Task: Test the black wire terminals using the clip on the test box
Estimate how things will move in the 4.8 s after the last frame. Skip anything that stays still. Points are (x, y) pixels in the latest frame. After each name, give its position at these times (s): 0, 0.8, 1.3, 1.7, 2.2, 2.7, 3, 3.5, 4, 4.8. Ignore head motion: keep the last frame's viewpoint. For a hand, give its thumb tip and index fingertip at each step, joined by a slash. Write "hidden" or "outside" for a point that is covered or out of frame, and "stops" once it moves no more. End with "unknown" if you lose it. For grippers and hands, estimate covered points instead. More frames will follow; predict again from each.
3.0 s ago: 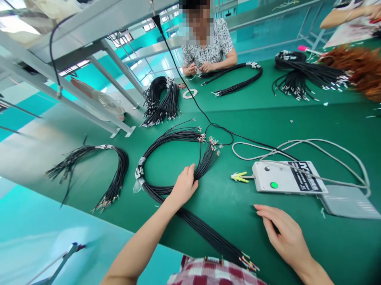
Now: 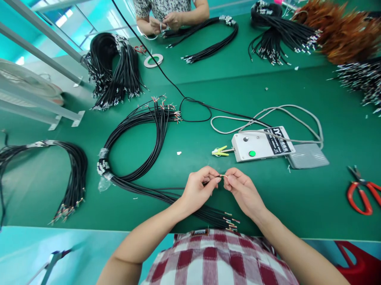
right hand: (227, 176)/(227, 178) (223, 174)/(223, 174) (226, 171)/(224, 169) (227, 174)/(226, 174) (231, 171)/(226, 174) (224, 173)/(223, 175) (219, 175)/(219, 177) (219, 177)/(222, 181) (225, 175)/(225, 181) (223, 177)/(222, 173)

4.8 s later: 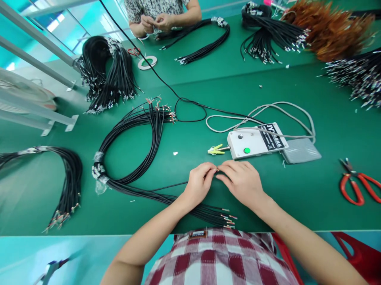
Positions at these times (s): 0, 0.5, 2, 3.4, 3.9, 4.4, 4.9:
single black wire: (171, 186) (162, 187) (161, 192) (159, 164) stops
left hand: (215, 169)/(218, 173) (203, 152)/(206, 155) (201, 151)/(204, 155) (216, 210)/(219, 209) (219, 176)/(217, 178) (219, 174)/(216, 177) (222, 175)/(218, 178)
right hand: (219, 175)/(218, 170) (222, 148)/(220, 149) (250, 161)/(248, 152) (233, 182)/(226, 179) (231, 176)/(228, 173) (221, 164)/(218, 169) (220, 171)/(221, 174)

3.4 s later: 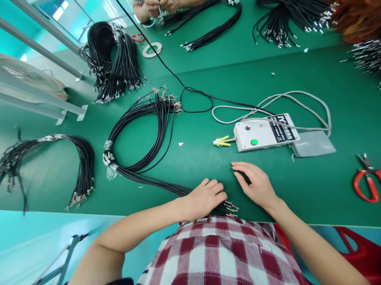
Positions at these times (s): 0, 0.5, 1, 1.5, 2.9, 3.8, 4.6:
single black wire: hidden (172, 176) (172, 177) (174, 176) (174, 177) (174, 179) (177, 183)
left hand: (220, 200)/(223, 199) (225, 167)/(222, 169) (224, 164)/(221, 168) (227, 166)/(223, 169) (229, 168)/(219, 167) (226, 165)/(216, 164) (221, 160)/(216, 162)
right hand: (238, 174)/(231, 170) (236, 167)/(233, 165) (227, 155)/(223, 160) (225, 162)/(226, 165) (234, 160)/(230, 163) (222, 163)/(222, 165) (226, 161)/(224, 163)

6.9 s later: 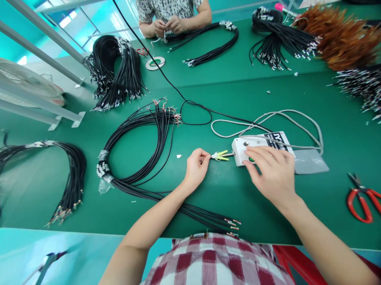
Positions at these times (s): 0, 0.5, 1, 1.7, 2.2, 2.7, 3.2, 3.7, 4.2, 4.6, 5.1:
single black wire: (167, 192) (166, 199) (164, 171) (164, 171) (164, 171) (164, 171) (164, 171) (164, 171) (164, 171) hidden hidden
left hand: (209, 156)/(208, 158) (205, 157)/(203, 159) (162, 131)/(162, 129) (230, 201)/(227, 201) (230, 190)/(224, 191) (227, 184)/(220, 186) (221, 179)/(217, 182) (224, 183)/(218, 185) (221, 182)/(217, 184) (221, 183)/(218, 181) (223, 183)/(218, 182)
right hand: (244, 161)/(242, 154) (257, 168)/(254, 165) (244, 186)/(241, 182) (237, 189)/(235, 188) (232, 181)/(229, 185) (231, 182)/(227, 184) (220, 203)/(219, 205) (230, 174)/(229, 178) (223, 181)/(223, 186) (220, 184)/(222, 190) (224, 175)/(225, 179)

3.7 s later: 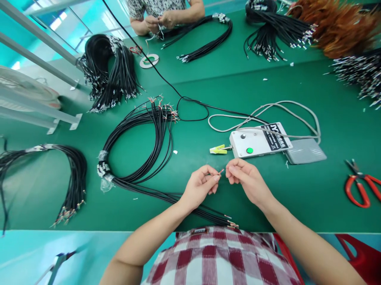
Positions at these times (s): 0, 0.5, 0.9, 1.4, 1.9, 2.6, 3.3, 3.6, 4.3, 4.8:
single black wire: (173, 193) (172, 193) (174, 193) (174, 192) (174, 193) (174, 192) (177, 193) (176, 194) (173, 197) (163, 196)
left hand: (222, 175)/(217, 177) (219, 175)/(216, 177) (220, 175)/(217, 174) (221, 175)/(217, 174) (222, 175)/(217, 174) (223, 180)/(218, 174) (225, 173)/(224, 172) (221, 171)/(219, 172) (218, 168)/(216, 174) (207, 155)/(204, 161)
right hand: (228, 165)/(228, 170) (222, 173)/(222, 178) (218, 176)/(221, 182) (222, 167)/(224, 171) (227, 167)/(225, 173) (223, 176)/(222, 180) (221, 174)/(223, 179) (224, 172)/(224, 177) (222, 171)/(222, 169) (223, 150)/(221, 147)

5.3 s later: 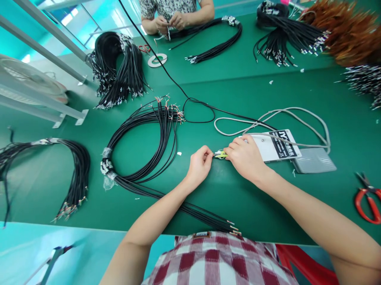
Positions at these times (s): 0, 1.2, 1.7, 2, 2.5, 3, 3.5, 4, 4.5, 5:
single black wire: (168, 196) (185, 196) (167, 166) hidden hidden hidden hidden hidden hidden hidden
single black wire: hidden hidden (202, 197) (179, 192) (177, 194) (176, 194) (178, 195) (178, 194) (178, 191) (170, 191)
left hand: (213, 154)/(211, 158) (199, 150)/(197, 154) (204, 173)/(205, 169) (227, 193)/(229, 195) (227, 187)/(224, 189) (229, 184)/(222, 186) (231, 185)/(228, 180) (223, 177)/(221, 180) (219, 171)/(219, 176) (211, 155)/(208, 160)
right hand: (229, 150)/(229, 155) (258, 172)/(258, 172) (245, 185)/(241, 181) (245, 186)/(240, 181) (233, 179)/(231, 179) (235, 179)/(232, 182) (224, 182)/(225, 185) (228, 179)/(227, 184) (226, 173)/(225, 173) (230, 151)/(228, 156)

